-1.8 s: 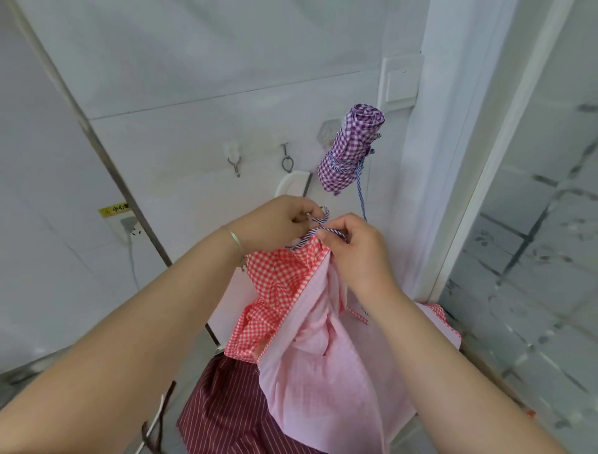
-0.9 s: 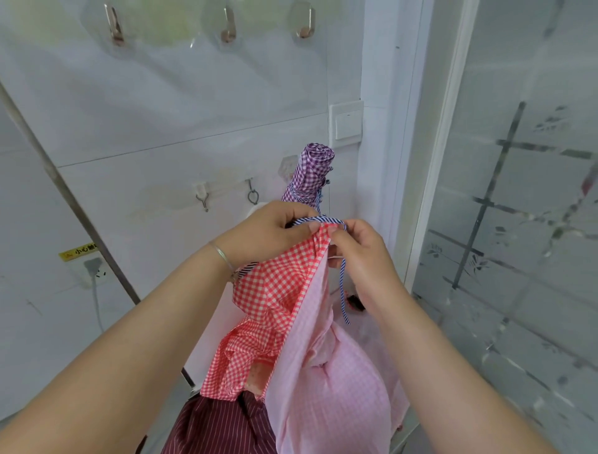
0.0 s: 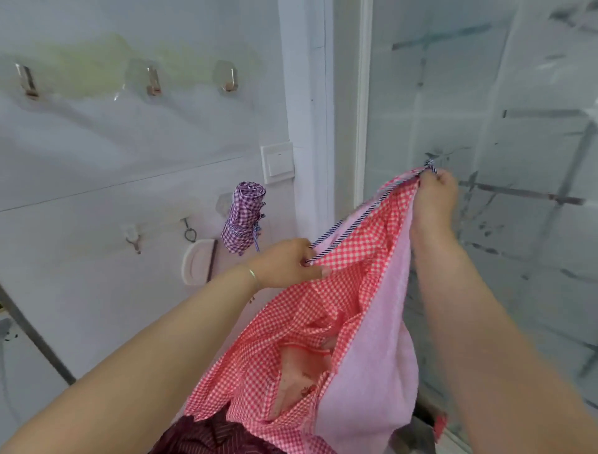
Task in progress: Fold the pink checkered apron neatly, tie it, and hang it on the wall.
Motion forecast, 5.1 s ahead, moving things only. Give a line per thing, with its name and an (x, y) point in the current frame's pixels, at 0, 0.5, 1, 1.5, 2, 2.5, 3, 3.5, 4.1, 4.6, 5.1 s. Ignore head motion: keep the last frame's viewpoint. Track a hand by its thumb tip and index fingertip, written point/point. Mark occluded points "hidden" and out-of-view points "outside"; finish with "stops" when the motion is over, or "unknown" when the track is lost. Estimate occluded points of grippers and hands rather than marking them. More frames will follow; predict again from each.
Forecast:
pink checkered apron: (327, 337) (288, 289) (284, 339) (288, 347) (282, 352) (272, 348) (267, 355) (241, 377) (277, 387) outside outside
left hand: (329, 270)/(306, 277) (222, 182)/(218, 169) (280, 235)/(257, 248) (274, 229)/(268, 253) (265, 247)/(274, 253) (248, 228)/(252, 244) (241, 233)/(247, 251) (234, 246)/(233, 265) (219, 223)/(232, 239) (284, 259)/(297, 273) (264, 290)/(276, 301)
right hand: (420, 176)/(422, 182) (350, 177)/(351, 191) (273, 225)/(275, 231) (271, 222)/(276, 235) (280, 214)/(291, 229) (269, 246)/(268, 248) (269, 274)/(271, 292) (245, 283)/(246, 297) (336, 325)/(360, 350) (469, 422)/outside (505, 426)/outside

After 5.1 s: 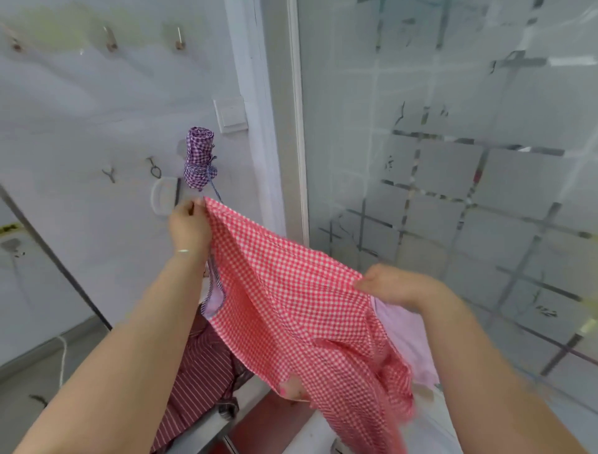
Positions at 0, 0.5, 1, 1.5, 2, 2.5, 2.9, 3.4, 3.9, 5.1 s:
pink checkered apron: (304, 323) (267, 331) (263, 346) (244, 341) (228, 336) (218, 330) (218, 332) (224, 339) (227, 349) (230, 342)
left hand: (198, 201)/(207, 209) (136, 194)/(149, 200) (161, 219)/(162, 237) (152, 198)/(158, 216) (129, 207)/(137, 222) (124, 206)/(135, 220) (129, 219)/(139, 229) (243, 253)/(246, 254) (249, 257)/(243, 265) (245, 254)/(240, 256)
right hand: (353, 282)/(377, 292) (309, 270)/(315, 267) (319, 289)/(328, 293) (313, 300)/(320, 306) (290, 300)/(295, 300) (283, 296)/(276, 294) (279, 278)/(279, 280) (231, 258)/(233, 258) (250, 279)/(245, 274) (262, 261)/(263, 261)

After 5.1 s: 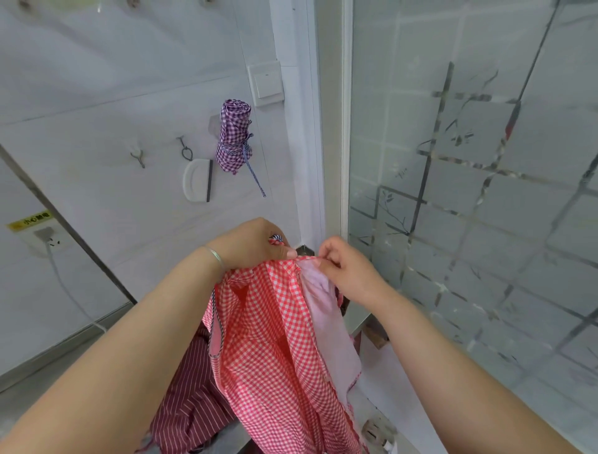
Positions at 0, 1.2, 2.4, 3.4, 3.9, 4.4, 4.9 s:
pink checkered apron: (285, 351) (318, 370) (318, 362) (333, 391) (322, 386) (354, 426) (297, 412)
left hand: (297, 251)/(290, 252) (339, 251)/(321, 257) (342, 220)/(331, 232) (255, 265)/(245, 277) (251, 260)/(242, 269) (374, 403)/(363, 418) (217, 343)/(206, 362)
right hand: (316, 258)/(318, 258) (356, 297)/(354, 314) (357, 325)/(366, 342) (405, 337)/(408, 352) (401, 337)/(409, 335) (443, 373)/(459, 380) (394, 296)/(391, 291)

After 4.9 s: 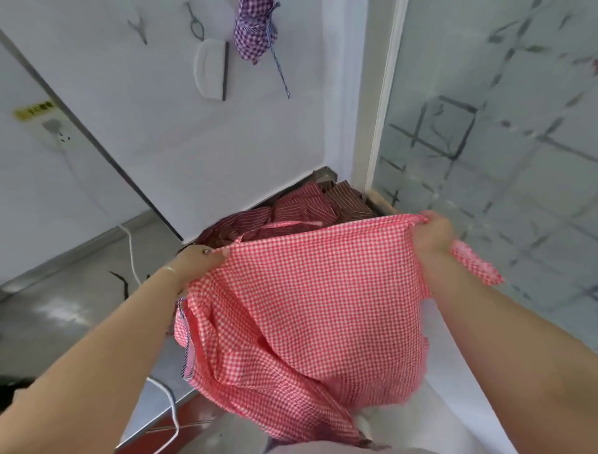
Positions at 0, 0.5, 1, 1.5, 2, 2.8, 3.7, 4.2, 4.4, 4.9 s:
pink checkered apron: (308, 318) (274, 278) (273, 261) (274, 258) (281, 252) (259, 268) (254, 272) (261, 267) (259, 269) (255, 265)
left hand: (234, 251)/(224, 267) (204, 245)/(204, 258) (208, 240)/(206, 250) (206, 235)/(203, 238) (212, 232)/(209, 236) (124, 287)/(112, 313) (234, 300)/(240, 284) (228, 292)/(238, 273) (225, 294)/(237, 273) (231, 266)/(231, 270)
right hand: (421, 223)/(419, 218) (356, 189)/(362, 191) (295, 200)/(327, 178) (307, 196)/(330, 171) (246, 235)/(261, 211) (242, 255)/(257, 221) (243, 254)/(257, 221) (251, 347)/(261, 344) (264, 336)/(276, 322) (251, 281)/(252, 281)

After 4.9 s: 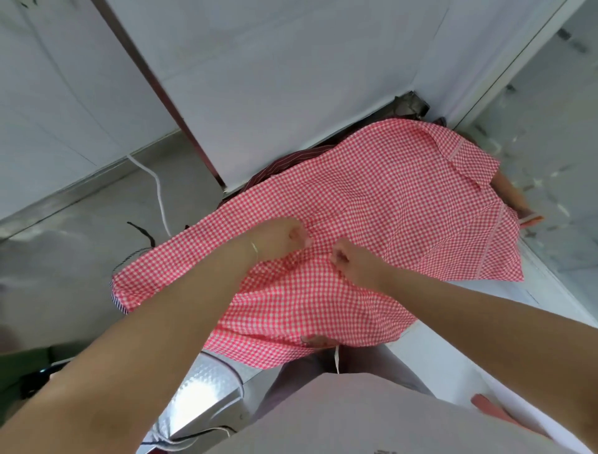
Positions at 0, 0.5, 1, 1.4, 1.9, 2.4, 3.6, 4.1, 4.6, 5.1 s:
pink checkered apron: (341, 239) (341, 244) (343, 236) (336, 234) (328, 234) (334, 232) (384, 216) (376, 212) (367, 211) (362, 213)
left hand: (312, 241)/(307, 242) (270, 294)/(278, 268) (245, 260)/(237, 261) (218, 240)/(213, 246) (215, 221)/(209, 223) (236, 220)/(229, 205) (368, 217)/(380, 178) (381, 204)/(388, 174) (380, 226)/(374, 188) (367, 294)/(369, 267)
right hand: (332, 257)/(334, 258) (312, 235)/(322, 227) (328, 254)/(324, 252) (330, 193)/(339, 160) (342, 162)/(341, 161) (373, 158)/(375, 161) (463, 131)/(464, 105) (450, 104)/(445, 102) (417, 166)/(417, 152) (396, 304)/(372, 312)

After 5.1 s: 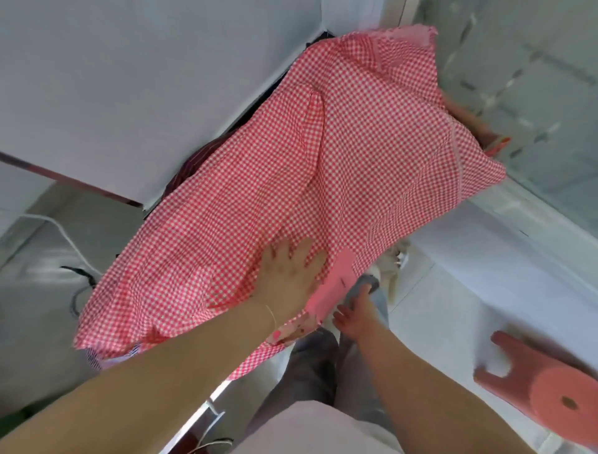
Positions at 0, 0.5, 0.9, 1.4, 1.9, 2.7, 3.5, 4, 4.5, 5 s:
pink checkered apron: (290, 197) (284, 218) (274, 230) (238, 236) (246, 214) (255, 226) (260, 210) (279, 219) (284, 197) (299, 195)
left hand: (314, 284)/(313, 253) (290, 291)/(301, 258) (296, 336)/(278, 338) (119, 245)/(126, 251) (128, 238)/(133, 243) (260, 216)/(237, 181) (240, 176)/(217, 155) (250, 175)/(244, 184) (244, 166)/(242, 172) (276, 135)/(265, 143)
right hand: (363, 280)/(342, 293) (335, 294)/(324, 294) (352, 257)/(363, 248) (250, 173)/(248, 158) (243, 154)/(237, 140) (245, 168)/(246, 163) (342, 63)/(337, 51) (393, 76)/(399, 80) (436, 21)/(466, 7) (430, 141)/(438, 164)

